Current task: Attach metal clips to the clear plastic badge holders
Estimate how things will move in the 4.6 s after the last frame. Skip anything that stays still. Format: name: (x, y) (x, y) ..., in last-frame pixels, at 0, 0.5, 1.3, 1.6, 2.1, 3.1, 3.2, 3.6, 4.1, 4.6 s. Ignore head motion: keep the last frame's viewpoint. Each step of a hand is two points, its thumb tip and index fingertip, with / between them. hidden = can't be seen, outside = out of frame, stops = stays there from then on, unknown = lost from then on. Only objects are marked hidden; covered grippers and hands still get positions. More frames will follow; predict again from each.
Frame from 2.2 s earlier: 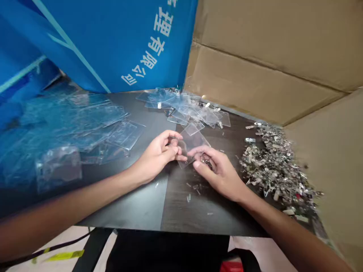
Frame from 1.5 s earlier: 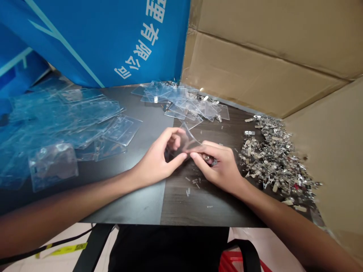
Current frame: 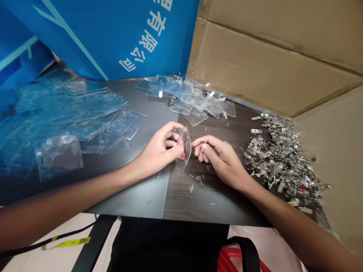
clear plastic badge holder: (185, 147) (188, 148) (189, 151) (187, 149) (183, 145) (186, 148) (186, 149) (184, 154) (174, 164) (180, 120)
small metal clip: hidden (193, 150) (192, 152) (194, 152) (195, 153) (202, 151) (202, 152) (201, 153) hidden hidden
left hand: (185, 149)/(186, 134) (188, 149)/(181, 136) (189, 151)/(183, 135) (190, 148)/(184, 129) (192, 155)/(184, 123) (191, 150)/(187, 131) (188, 141)/(189, 135) (182, 141)/(185, 144) (181, 149)/(184, 153) (166, 104)/(168, 88)
right hand: (200, 145)/(191, 148) (193, 152)/(188, 149) (191, 155)/(190, 150) (191, 157)/(191, 150) (194, 157)/(194, 148) (192, 160)/(198, 152) (195, 157)/(198, 151) (196, 158)/(197, 156) (203, 139)/(201, 137) (210, 132)/(208, 132)

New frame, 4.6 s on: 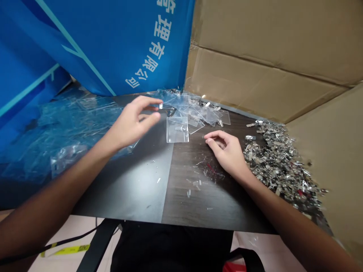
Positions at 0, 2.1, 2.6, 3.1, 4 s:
clear plastic badge holder: (178, 129) (185, 113) (185, 113) hidden hidden
clear plastic badge holder: (69, 161) hidden (162, 142) (188, 136) (188, 150)
right hand: (206, 139)/(204, 139) (243, 137)/(239, 136) (243, 129)/(239, 130) (208, 141)/(197, 141) (200, 151)/(197, 155)

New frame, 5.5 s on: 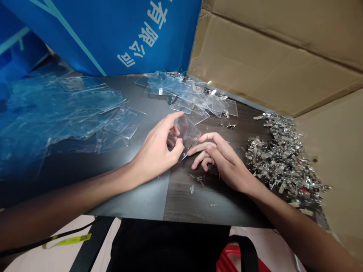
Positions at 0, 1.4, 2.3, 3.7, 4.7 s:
clear plastic badge holder: (187, 136) (188, 153) (185, 145) (180, 150) hidden
small metal clip: hidden (196, 157) (197, 155) (201, 152) hidden
left hand: (181, 142)/(186, 114) (189, 151)/(185, 134) (196, 155)/(188, 123) (191, 143)/(193, 130) (125, 121)/(119, 103)
right hand: (204, 142)/(199, 143) (192, 161)/(196, 157) (189, 167)/(193, 159) (196, 155)/(196, 156) (227, 130)/(223, 133)

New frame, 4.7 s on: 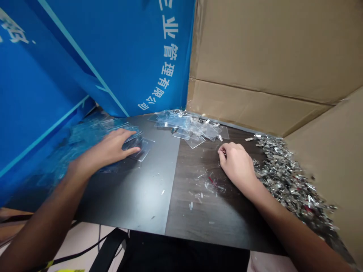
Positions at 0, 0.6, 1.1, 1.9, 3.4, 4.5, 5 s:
clear plastic badge holder: (140, 149) (140, 144) (156, 150) (191, 162) (182, 162) (183, 170) (185, 171)
small metal clip: hidden hidden hidden hidden (204, 184) (197, 171) (199, 171)
left hand: (141, 148)/(138, 135) (148, 146)/(149, 134) unknown
right hand: (222, 152)/(220, 154) (218, 155)/(216, 158) (217, 153)/(216, 156) (204, 163)/(200, 166) (192, 172)/(198, 172) (194, 173)/(194, 173) (189, 178)/(195, 178)

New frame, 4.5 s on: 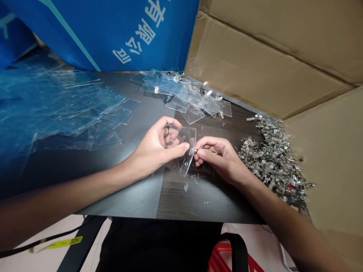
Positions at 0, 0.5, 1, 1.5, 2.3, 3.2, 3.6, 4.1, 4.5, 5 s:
clear plastic badge holder: (181, 150) (183, 151) (182, 147) (183, 146) (178, 141) (182, 145) (179, 141) (181, 143) (181, 142) (180, 140)
small metal clip: (197, 152) (201, 151) (207, 150) (207, 150) (199, 144) (192, 147) (189, 149) (192, 149) stops
left hand: (191, 149)/(180, 129) (199, 154)/(177, 132) (198, 156)/(190, 137) (199, 160)/(188, 145) (196, 150)/(182, 139) (193, 153)/(189, 145) (194, 149)/(187, 141) (196, 151)/(190, 144) (197, 149)/(190, 143) (191, 149)/(190, 136)
right hand: (194, 153)/(193, 153) (188, 160)/(194, 159) (193, 159)/(198, 158) (189, 161)/(195, 159) (196, 144)/(190, 144) (198, 147)/(191, 149) (194, 151)/(189, 151) (190, 153)/(192, 149) (188, 154)/(193, 148) (191, 154)/(190, 142)

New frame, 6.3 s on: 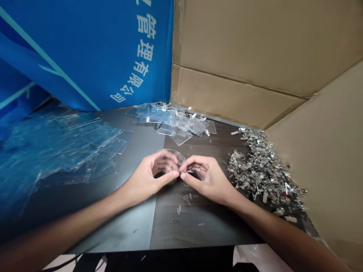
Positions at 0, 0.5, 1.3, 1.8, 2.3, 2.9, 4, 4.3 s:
clear plastic badge holder: (170, 163) (170, 120) (177, 120) stops
clear plastic badge holder: hidden hidden hidden hidden hidden (116, 131) (164, 165) (168, 161)
left hand: (184, 172)/(178, 168) (175, 117)/(168, 109) (151, 139)/(153, 137) (134, 138)/(129, 129) (129, 137)/(118, 134) (109, 120)/(109, 127) (161, 153)/(156, 149) (162, 157)/(155, 150)
right hand: (180, 179)/(179, 173) (187, 159)/(186, 150) (191, 161)/(184, 161) (194, 157)/(188, 159) (215, 151)/(219, 148) (229, 150)/(222, 146) (226, 142)/(221, 135) (216, 141)/(207, 135)

